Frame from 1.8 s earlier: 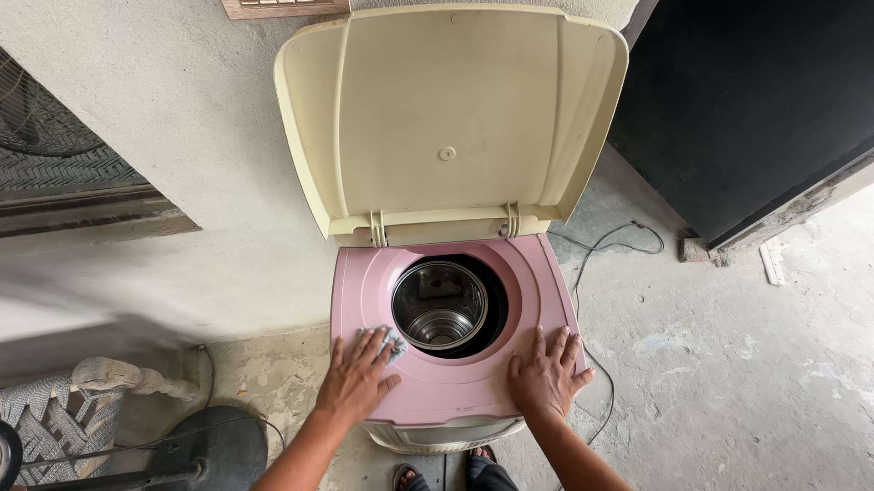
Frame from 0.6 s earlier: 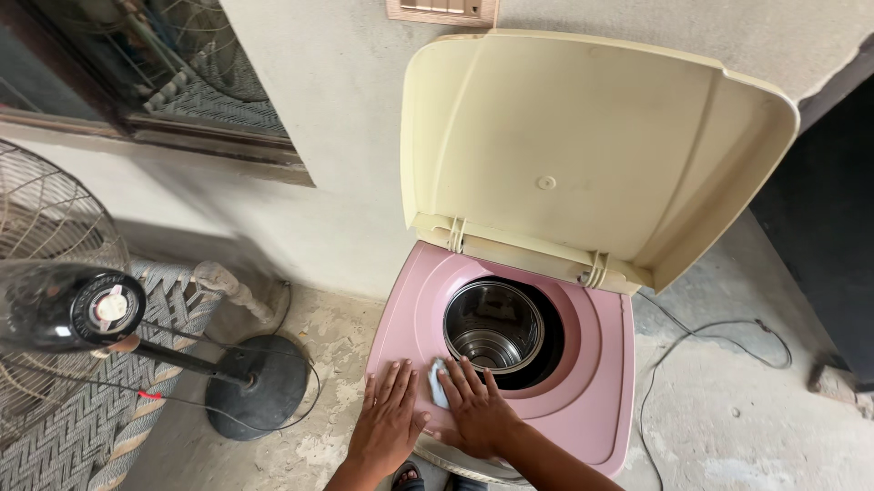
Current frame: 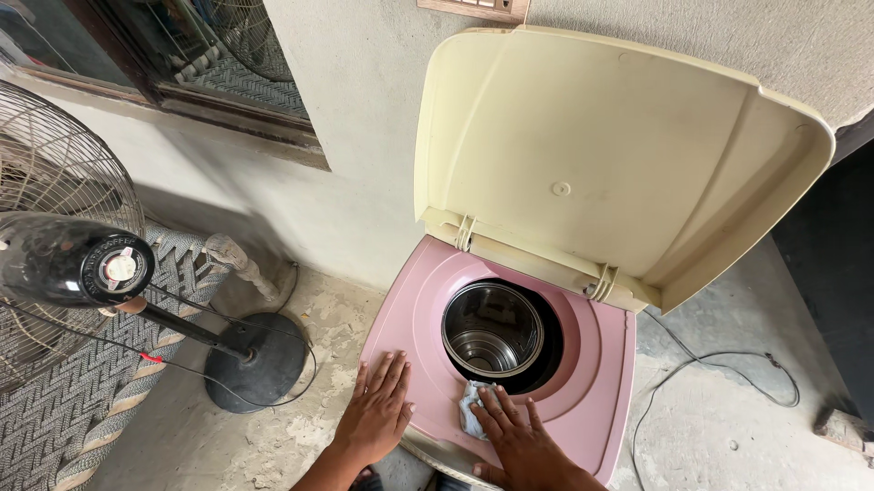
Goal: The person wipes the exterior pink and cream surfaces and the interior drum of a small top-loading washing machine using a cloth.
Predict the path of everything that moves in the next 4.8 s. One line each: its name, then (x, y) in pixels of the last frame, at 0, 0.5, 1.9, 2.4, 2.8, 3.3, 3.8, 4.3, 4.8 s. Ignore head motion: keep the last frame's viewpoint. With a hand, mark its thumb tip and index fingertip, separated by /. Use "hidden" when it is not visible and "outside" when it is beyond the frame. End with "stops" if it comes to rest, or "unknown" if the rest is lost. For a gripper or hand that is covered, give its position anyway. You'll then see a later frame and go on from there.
small light blue-grey cloth: (474, 408) (427, 345) (423, 363) (406, 351) (400, 314) (404, 378) (397, 325) (388, 369) (452, 353)
left hand: (412, 403)/(406, 361) (415, 403)/(409, 363) (419, 415)/(379, 361) (412, 408)/(375, 355) (377, 399)/(376, 357) (362, 393)/(376, 357) (363, 394)/(376, 357) (357, 398)/(375, 359) (357, 399)/(372, 358)
right hand: (469, 466)/(476, 404) (412, 378)/(430, 338) (422, 402)/(424, 355) (403, 388)/(406, 345) (384, 345)/(400, 302) (398, 418)/(403, 368) (381, 357)/(397, 313) (389, 404)/(384, 364) (463, 352)/(449, 344)

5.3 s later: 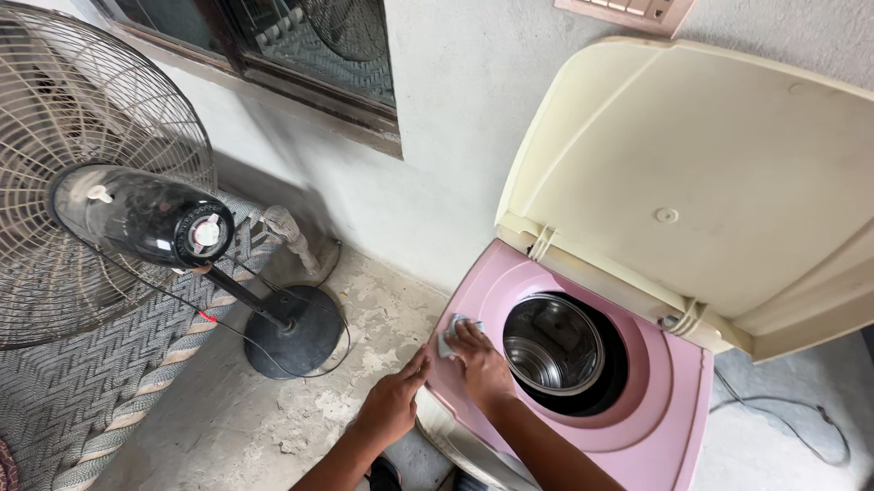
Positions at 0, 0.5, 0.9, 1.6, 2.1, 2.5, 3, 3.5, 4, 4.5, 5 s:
small light blue-grey cloth: (455, 337) (447, 377) (504, 435) (444, 348) (455, 384) (502, 445) (456, 384) (476, 419) (516, 469) outside outside
left hand: (409, 400)/(429, 358) (407, 400)/(429, 363) (405, 404)/(428, 361) (410, 409)/(428, 361) (416, 416)/(428, 365) (410, 429)/(435, 378) (425, 455)/(438, 401) (431, 451)/(441, 397) outside/(483, 446) outside/(527, 479) outside
right hand: (463, 352)/(446, 336) (457, 406)/(447, 389) (517, 477)/(502, 456) (451, 361)/(438, 338) (464, 406)/(448, 388) (520, 455)/(494, 451) (469, 410)/(448, 380) (497, 448)/(470, 417) (530, 490)/(506, 467) outside outside

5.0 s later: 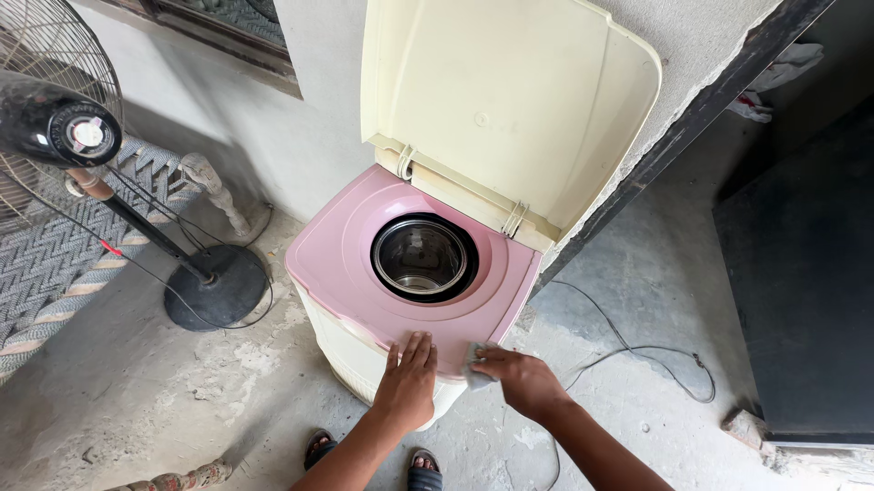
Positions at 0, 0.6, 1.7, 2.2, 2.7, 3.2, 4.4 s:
small light blue-grey cloth: (478, 366) (455, 357) (438, 346) (434, 324) (459, 322) (477, 313) (367, 300)
left hand: (419, 384)/(429, 343) (446, 343)/(447, 346) (440, 351)/(441, 321) (419, 327)/(430, 311) (459, 348)/(463, 323) (471, 334)/(478, 317) (359, 320)/(368, 305)
right hand: (512, 373)/(476, 366) (476, 343)/(456, 341) (450, 343)/(441, 339) (488, 354)/(487, 316) (506, 352)/(508, 298) (503, 348)/(504, 294) (465, 369)/(486, 315)

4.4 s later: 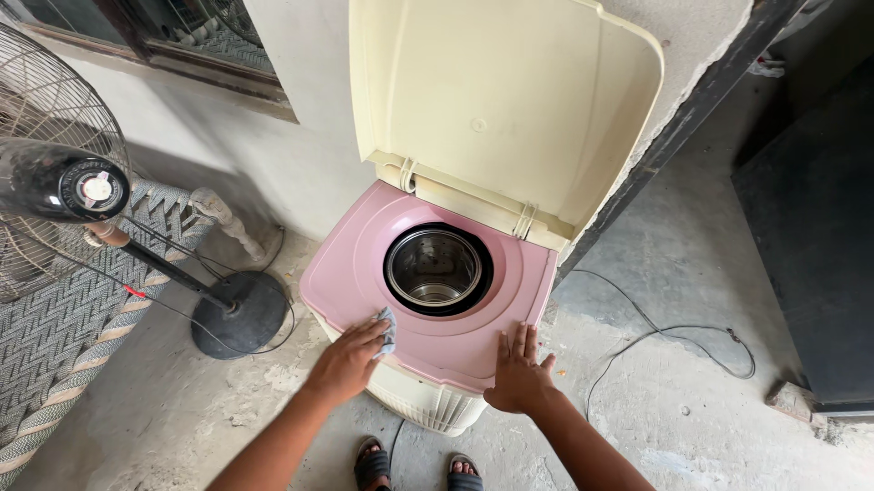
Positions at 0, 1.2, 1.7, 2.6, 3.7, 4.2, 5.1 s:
small light blue-grey cloth: (384, 331) (454, 324) (375, 285) (376, 288) (386, 300) (453, 324) (440, 329)
left hand: (378, 353)/(385, 336) (446, 352)/(456, 336) (367, 300)/(374, 297) (362, 304)/(377, 296) (376, 319)/(389, 312) (446, 351)/(453, 333) (435, 350)/(436, 342)
right hand: (492, 393)/(507, 333) (440, 390)/(504, 322) (433, 379)/(502, 323) (431, 385)/(500, 323) (422, 380)/(485, 325) (415, 369)/(463, 305) (456, 335)/(471, 325)

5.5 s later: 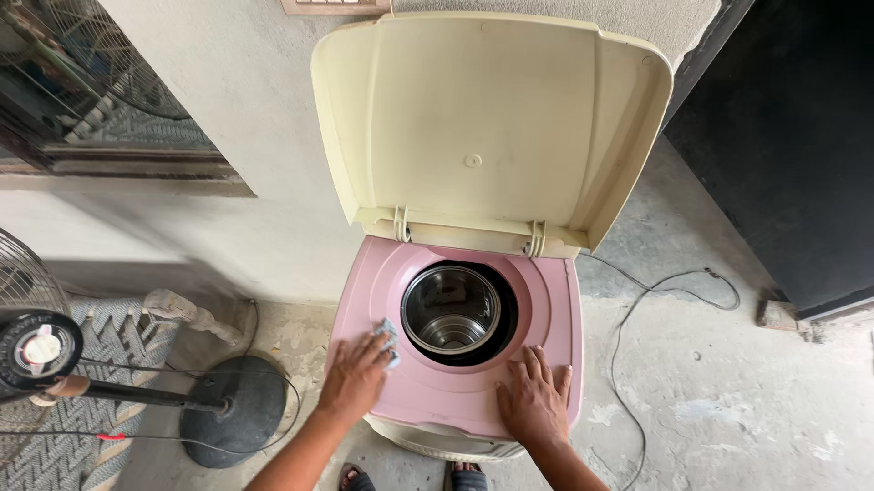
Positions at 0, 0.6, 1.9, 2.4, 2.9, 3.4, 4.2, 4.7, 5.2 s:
small light blue-grey cloth: (386, 342) (451, 372) (461, 379) (425, 376) (387, 306) (397, 264) (366, 300) (384, 247) (369, 299)
left hand: (382, 372)/(393, 354) (451, 403)/(456, 387) (487, 439)/(481, 393) (428, 429)/(436, 391) (386, 349)/(394, 319) (403, 305)/(404, 272) (382, 343)/(378, 307) (396, 282)/(391, 252) (383, 344)/(376, 305)
right hand: (502, 387)/(514, 363) (500, 391)/(507, 364) (504, 390)/(509, 364) (471, 393)/(488, 372) (448, 387)/(461, 374) stops

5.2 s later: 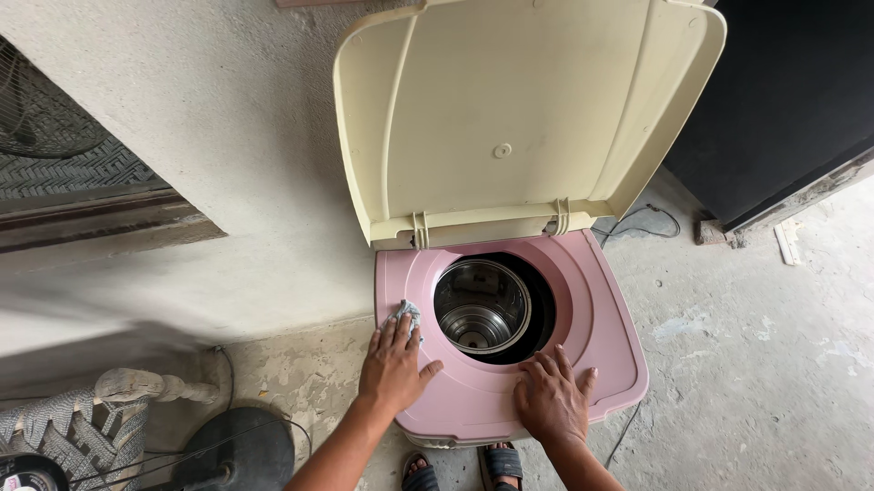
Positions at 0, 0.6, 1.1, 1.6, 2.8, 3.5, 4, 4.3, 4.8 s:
small light blue-grey cloth: (408, 318) (402, 279) (428, 371) (411, 315) (482, 391) (569, 385) (592, 349) (573, 371) (604, 336)
left hand: (442, 361)/(414, 322) (430, 313)/(410, 282) (460, 423)/(434, 372) (434, 361)/(418, 322) (511, 450)/(491, 397) (569, 426)/(568, 405) (530, 416)/(503, 367) (561, 430)/(531, 379) (552, 430)/(524, 383)
right hand: (523, 384)/(525, 366) (525, 387)/(527, 368) (527, 384)/(527, 367) (527, 382)/(526, 365) (556, 394)/(540, 377) (576, 400)/(559, 367) (592, 367)/(586, 349) (569, 383)/(572, 369) (603, 349)/(606, 321)

